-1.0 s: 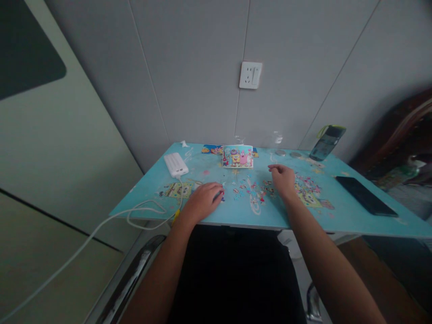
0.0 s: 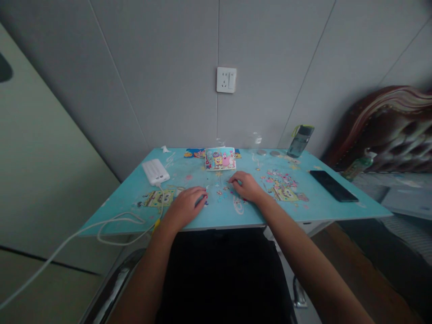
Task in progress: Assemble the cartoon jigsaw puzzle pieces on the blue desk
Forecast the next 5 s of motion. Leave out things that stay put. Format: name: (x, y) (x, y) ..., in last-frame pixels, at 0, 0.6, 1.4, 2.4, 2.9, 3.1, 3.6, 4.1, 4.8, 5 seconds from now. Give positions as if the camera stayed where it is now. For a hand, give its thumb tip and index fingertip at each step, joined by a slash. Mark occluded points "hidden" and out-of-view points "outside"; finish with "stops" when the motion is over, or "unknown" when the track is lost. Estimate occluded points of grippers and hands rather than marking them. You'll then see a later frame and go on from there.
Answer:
right hand: (235, 183)/(229, 184) (235, 183)/(228, 184) (251, 169)/(245, 167) (283, 171)/(283, 171) (272, 164)/(270, 165) (264, 165)/(261, 165) (260, 170)/(257, 170) (268, 173)/(266, 173) stops

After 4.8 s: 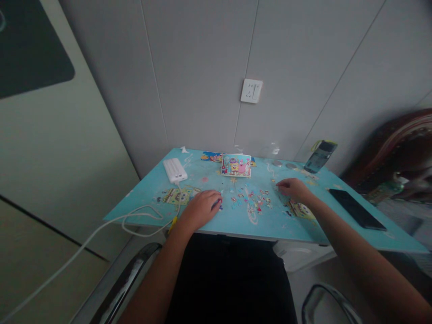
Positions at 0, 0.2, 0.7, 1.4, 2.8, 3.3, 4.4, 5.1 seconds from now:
light blue jigsaw piece: hidden hidden hidden (275, 182) (229, 186) (230, 184) (232, 191) (223, 190)
right hand: (281, 188)/(277, 187) (283, 187)/(279, 187) (291, 185)/(288, 180) (281, 185)/(276, 183) (231, 187)/(230, 187) (232, 185)/(230, 186) (233, 193)/(232, 189) (225, 191)/(222, 187)

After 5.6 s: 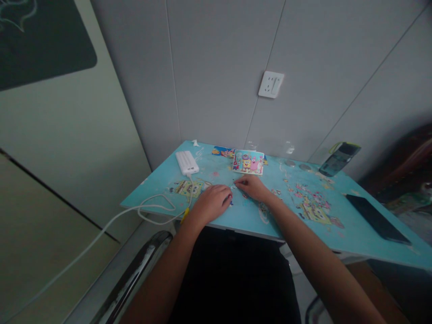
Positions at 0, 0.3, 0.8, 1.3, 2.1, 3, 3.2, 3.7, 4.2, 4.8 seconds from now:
light blue jigsaw piece: hidden hidden hidden hidden hidden hidden hidden (258, 181) (245, 184) (239, 185)
right hand: (237, 185)/(234, 185) (237, 186)/(234, 184) (238, 183)/(236, 181) (236, 185)/(235, 187) (235, 187)/(235, 186) (272, 177)/(268, 175) (271, 179)/(267, 177) (258, 181)/(258, 178) (246, 183)/(247, 187) (241, 186)/(241, 189)

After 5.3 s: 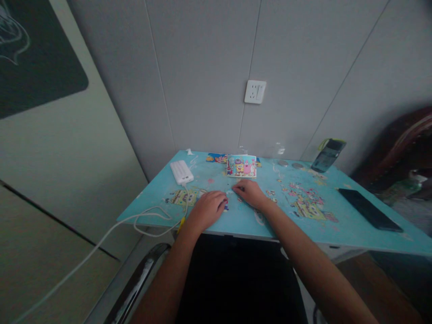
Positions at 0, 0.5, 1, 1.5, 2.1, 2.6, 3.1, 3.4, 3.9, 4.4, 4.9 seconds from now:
right hand: (235, 189)/(233, 191) (273, 176)/(271, 177) (272, 177)/(269, 179) (272, 177)/(269, 179) (277, 200)/(272, 199) (272, 204)/(267, 203) (279, 198)/(275, 197) (283, 195)/(279, 196) (278, 199)/(275, 200) (276, 200)/(273, 200) (274, 201)/(269, 199)

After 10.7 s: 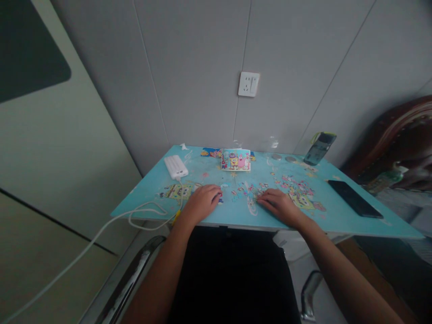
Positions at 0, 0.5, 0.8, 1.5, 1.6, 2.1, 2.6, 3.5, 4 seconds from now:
red jigsaw piece: (257, 201) (224, 203) stops
right hand: (262, 204)/(257, 204) (227, 207)/(225, 207) (231, 202)/(228, 199) (227, 204)/(226, 202) (227, 204)/(226, 201) (226, 203)/(225, 201) (225, 204)/(226, 202) (244, 183)/(242, 185) (245, 184)/(243, 186)

